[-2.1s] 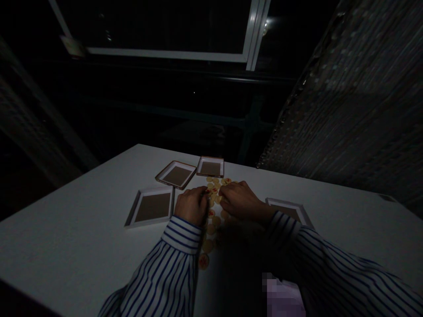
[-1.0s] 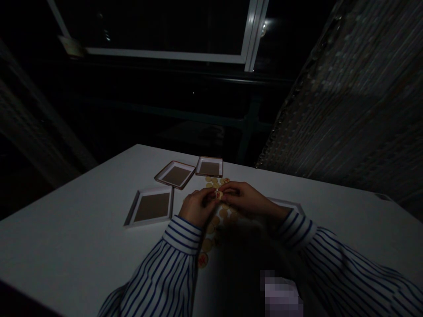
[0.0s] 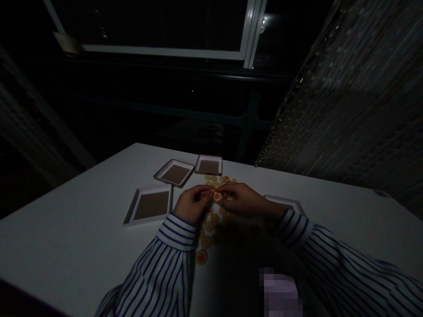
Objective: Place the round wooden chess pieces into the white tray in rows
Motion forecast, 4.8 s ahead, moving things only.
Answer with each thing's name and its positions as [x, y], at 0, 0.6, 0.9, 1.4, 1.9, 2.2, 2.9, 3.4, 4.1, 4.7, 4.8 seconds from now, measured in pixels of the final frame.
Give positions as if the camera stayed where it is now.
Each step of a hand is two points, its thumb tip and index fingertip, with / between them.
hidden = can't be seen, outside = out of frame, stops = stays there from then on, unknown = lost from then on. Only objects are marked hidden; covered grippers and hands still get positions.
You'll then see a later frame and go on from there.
round wooden chess piece, red character: [217, 196] [217, 203] [217, 203] [215, 206] stops
left hand: [213, 194]/[213, 189] [199, 187]/[200, 184] [198, 187]/[198, 183] [199, 188]/[199, 185] [201, 189]/[201, 186] [204, 191]/[205, 188] [205, 194]/[208, 190] [207, 195]/[210, 191] [213, 195]/[214, 191] stops
right hand: [220, 201]/[212, 194] [220, 206]/[214, 201] [220, 207]/[215, 203] [220, 209]/[214, 204] [218, 209]/[214, 204] [222, 203]/[218, 198] [221, 203]/[219, 200] [219, 197]/[216, 195] [219, 193]/[214, 195] [217, 195]/[211, 190] [217, 196]/[210, 190]

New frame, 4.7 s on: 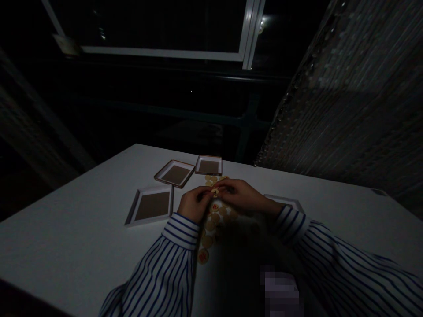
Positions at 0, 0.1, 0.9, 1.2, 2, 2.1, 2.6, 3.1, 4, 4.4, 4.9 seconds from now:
round wooden chess piece, dark character: [215, 191] [215, 192] [220, 194] [220, 197] [220, 199] [221, 199] hidden hidden hidden hidden hidden
round wooden chess piece, red character: hidden hidden hidden hidden hidden hidden [207, 189] [207, 190] [204, 189] [198, 189] [197, 190]
left hand: [213, 193]/[214, 190] [213, 193]/[213, 190] [200, 186]/[200, 185] [197, 185]/[197, 183] [195, 186]/[196, 185] [195, 186]/[195, 185] [190, 188]/[191, 184] [185, 187]/[187, 182] [179, 185]/[179, 180] stops
right hand: [217, 195]/[212, 190] [217, 196]/[211, 190] [220, 198]/[216, 191] [221, 201]/[221, 199] [220, 202]/[221, 201] [220, 202]/[220, 200] [212, 189]/[210, 188] [209, 190]/[207, 190] [207, 189]/[205, 189] [199, 188]/[200, 188] [200, 189]/[198, 190]

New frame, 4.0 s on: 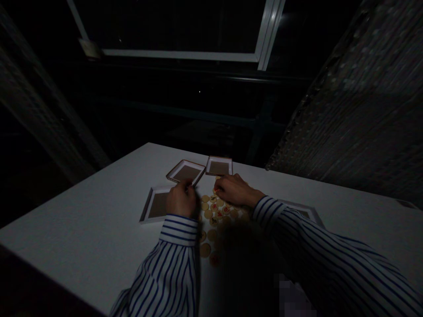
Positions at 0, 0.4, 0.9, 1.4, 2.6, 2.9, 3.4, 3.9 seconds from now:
left hand: [191, 186]/[191, 181] [190, 186]/[191, 182] [188, 187]/[189, 182] [188, 183]/[189, 178] [237, 198]/[234, 192] [246, 202]/[241, 198] [244, 203]/[241, 200] [246, 199]/[244, 198]
right hand: [218, 191]/[216, 190] [211, 189]/[211, 189] [211, 190]/[209, 191] [221, 185]/[216, 185] [261, 195]/[254, 191] stops

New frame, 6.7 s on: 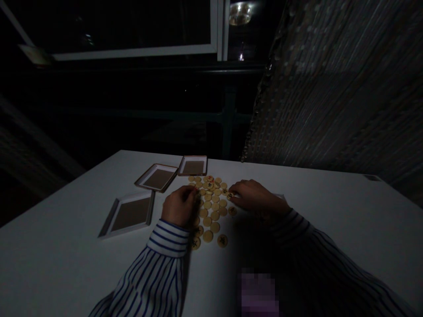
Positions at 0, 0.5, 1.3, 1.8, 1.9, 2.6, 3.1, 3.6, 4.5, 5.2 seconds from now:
round wooden chess piece, dark character: hidden hidden hidden hidden hidden [205, 188] [205, 188] [208, 181] [231, 185] hidden
right hand: [231, 198]/[231, 195] [232, 200]/[232, 199] [214, 191]/[215, 192] [209, 192]/[212, 193] [210, 192]/[212, 193] [210, 187]/[204, 189] [207, 190]/[202, 186] [211, 185]/[207, 180] [232, 186]/[231, 185] [210, 179]/[210, 178]

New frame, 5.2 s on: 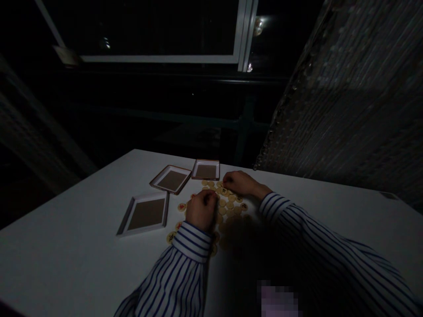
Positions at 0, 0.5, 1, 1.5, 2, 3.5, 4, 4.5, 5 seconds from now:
left hand: [215, 194]/[215, 194] [214, 194]/[215, 194] [213, 195]/[214, 194] [207, 196]/[206, 192] [196, 195]/[195, 190] [212, 202]/[214, 196] [216, 203]/[217, 198] [216, 204]/[218, 197] [221, 197]/[219, 192]
right hand: [225, 185]/[224, 183] [226, 181]/[225, 181] [229, 181]/[227, 183] [226, 192]/[223, 191] [207, 188]/[207, 187] [233, 191]/[230, 190] [232, 191]/[233, 192] [233, 188]/[230, 188] [229, 190]/[225, 190]

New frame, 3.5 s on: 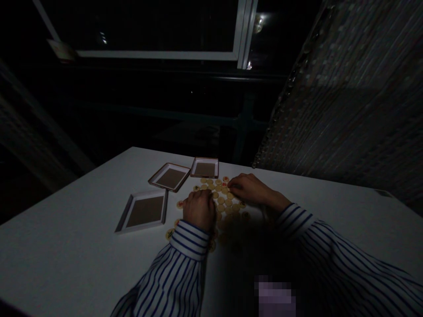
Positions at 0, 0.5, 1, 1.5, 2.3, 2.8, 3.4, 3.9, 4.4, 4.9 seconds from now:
round wooden chess piece, black character: hidden hidden [228, 186] [225, 190] [231, 180] [240, 183] stops
left hand: [211, 199]/[212, 194] [214, 200]/[216, 195] [215, 201]/[216, 195] [219, 195]/[217, 190] [216, 190]/[215, 189] [213, 191]/[213, 189] [211, 192]/[212, 190] [196, 187]/[195, 184] [191, 186]/[189, 184] [231, 212]/[230, 209]
right hand: [231, 189]/[228, 188] [230, 189]/[231, 190] [231, 186]/[229, 186] [228, 187]/[224, 187] [232, 182]/[229, 178] [239, 184]/[239, 183] [240, 184]/[239, 183] [243, 198]/[237, 197] [241, 205]/[235, 204] [243, 202]/[238, 201]

